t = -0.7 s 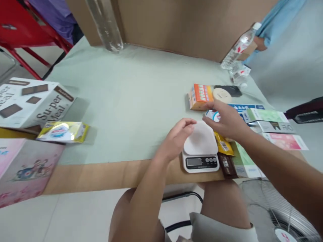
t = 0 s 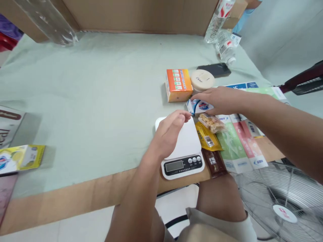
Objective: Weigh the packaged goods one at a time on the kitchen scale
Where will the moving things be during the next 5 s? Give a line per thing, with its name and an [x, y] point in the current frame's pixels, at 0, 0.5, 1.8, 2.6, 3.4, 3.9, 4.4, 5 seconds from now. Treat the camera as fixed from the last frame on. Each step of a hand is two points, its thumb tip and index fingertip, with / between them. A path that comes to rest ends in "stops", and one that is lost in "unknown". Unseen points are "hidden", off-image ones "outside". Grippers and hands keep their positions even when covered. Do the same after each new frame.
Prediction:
white and blue soap box: [201, 106] [206, 98] [59, 139] outside outside stops
pink toothpaste box: [272, 124] [272, 124] [272, 124] [272, 124] [272, 124] [272, 124] [272, 124] [295, 121]
left hand: [183, 113]/[192, 119] [161, 112]/[173, 118] outside outside outside [143, 179]/[123, 187] [289, 148]/[280, 150] [274, 137]/[270, 117]
right hand: [207, 110]/[191, 100] [213, 107]/[194, 92] [78, 148]/[62, 131] [0, 164]/[7, 150] outside [161, 204]/[195, 211] outside outside

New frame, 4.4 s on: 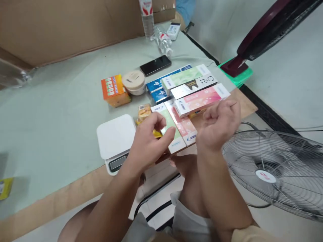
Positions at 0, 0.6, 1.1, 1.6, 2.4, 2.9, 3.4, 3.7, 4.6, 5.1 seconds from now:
pink toothpaste box: [202, 100] [203, 99] [107, 141] [114, 141] [22, 161] [7, 176] [6, 173] stops
silver and black R&O toothpaste box: [194, 86] [194, 86] [194, 86] [194, 86] [194, 86] [194, 86] [194, 86] [194, 86] [197, 89] [96, 114]
left hand: [171, 128]/[163, 133] [189, 118]/[178, 103] [109, 166]/[91, 165] [94, 159]/[98, 148] [11, 183]/[13, 180] outside outside [28, 171]/[23, 177] [189, 104]/[192, 99] [101, 144]/[90, 135]
right hand: [218, 103]/[215, 116] [228, 95]/[230, 90] [103, 153]/[101, 135] [109, 155]/[113, 136] [10, 173]/[17, 156] [3, 179]/[5, 180] outside [79, 168]/[77, 162] [203, 100]/[206, 97] [147, 137]/[145, 135]

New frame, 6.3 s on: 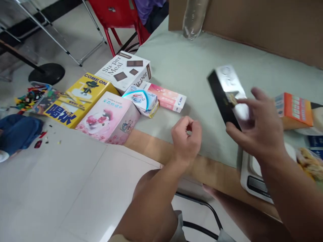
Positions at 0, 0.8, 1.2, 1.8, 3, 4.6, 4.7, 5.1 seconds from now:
silver and black R&O toothpaste box: [230, 98] [153, 89] [158, 91] [158, 91] [159, 91] [157, 85] stops
left hand: [194, 121]/[191, 132] [177, 116]/[174, 126] [172, 118]/[168, 128] [170, 117]/[166, 127] [165, 116]/[164, 126] outside outside outside
right hand: [227, 123]/[231, 103] [167, 99]/[160, 85] [178, 77]/[173, 84] [180, 67]/[173, 87] [175, 109]/[174, 94] outside outside outside

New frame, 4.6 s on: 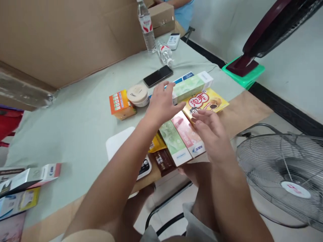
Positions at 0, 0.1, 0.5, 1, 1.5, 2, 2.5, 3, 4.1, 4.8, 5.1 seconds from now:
green toothpaste box: [188, 87] [188, 87] [181, 100] [114, 162] [114, 156] [87, 149] [44, 163] stops
pink toothpaste box: [187, 132] [187, 132] [187, 132] [187, 132] [187, 132] [187, 132] [187, 132] [187, 132] [187, 132] [193, 126] [153, 123]
left hand: [179, 106]/[175, 91] [181, 105]/[177, 89] [166, 119]/[163, 99] [86, 179]/[70, 161] [93, 170]/[85, 155] [37, 187]/[38, 182] [8, 212]/[10, 205] [5, 217]/outside [185, 126]/[177, 116] [198, 110]/[185, 98] [136, 101]/[122, 96]
right hand: [193, 120]/[197, 114] [194, 119]/[198, 113] [199, 118]/[209, 106] [117, 172]/[121, 154] [116, 160]/[125, 147] [83, 165]/[78, 153] [41, 171]/[38, 164] [20, 170]/[20, 168] [196, 123]/[194, 121] [197, 140]/[205, 144] [177, 156]/[165, 134]

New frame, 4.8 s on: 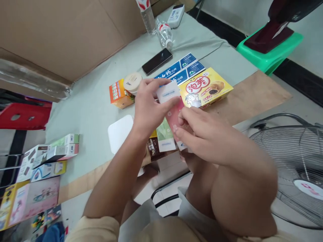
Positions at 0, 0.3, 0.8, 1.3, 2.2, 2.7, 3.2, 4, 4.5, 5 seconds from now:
pink toothpaste box: [176, 114] [133, 110] [121, 141] [116, 142] [55, 142] [57, 146] stops
green toothpaste box: [165, 133] [165, 133] [165, 133] [165, 133] [165, 133] [165, 133] [165, 133] [165, 133] [162, 119] [138, 112]
left hand: [182, 97]/[171, 83] [109, 88]/[105, 84] [94, 131]/[102, 126] [82, 137]/[94, 126] [44, 175]/[47, 170] [49, 172]/[54, 164] [47, 175]/[53, 167] [91, 150]/[87, 152] [157, 138]/[157, 122] unknown
right hand: [176, 127]/[183, 132] [152, 142]/[142, 121] [127, 159]/[119, 146] [117, 159]/[114, 145] [55, 149]/[56, 142] [48, 154]/[53, 147] [43, 145]/[50, 143] [120, 140]/[130, 146] [156, 130]/[160, 114] [131, 134]/[137, 109]

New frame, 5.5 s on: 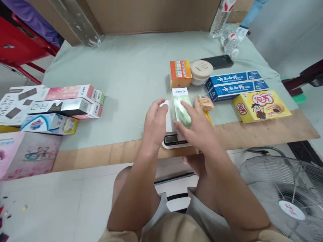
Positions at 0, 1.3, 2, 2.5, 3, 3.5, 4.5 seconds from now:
green toothpaste box: [182, 111] [85, 148] [77, 142] [73, 141] stops
yellow cream puff snack box: [262, 106] [262, 106] [262, 106] [262, 106] [262, 106] [258, 104] [175, 109]
right hand: [173, 122]/[179, 102] [79, 183]/[78, 153] [69, 179]/[71, 154] [135, 135]/[132, 130] [251, 100]/[248, 97] [283, 105]/[292, 102] [190, 123]/[190, 111]

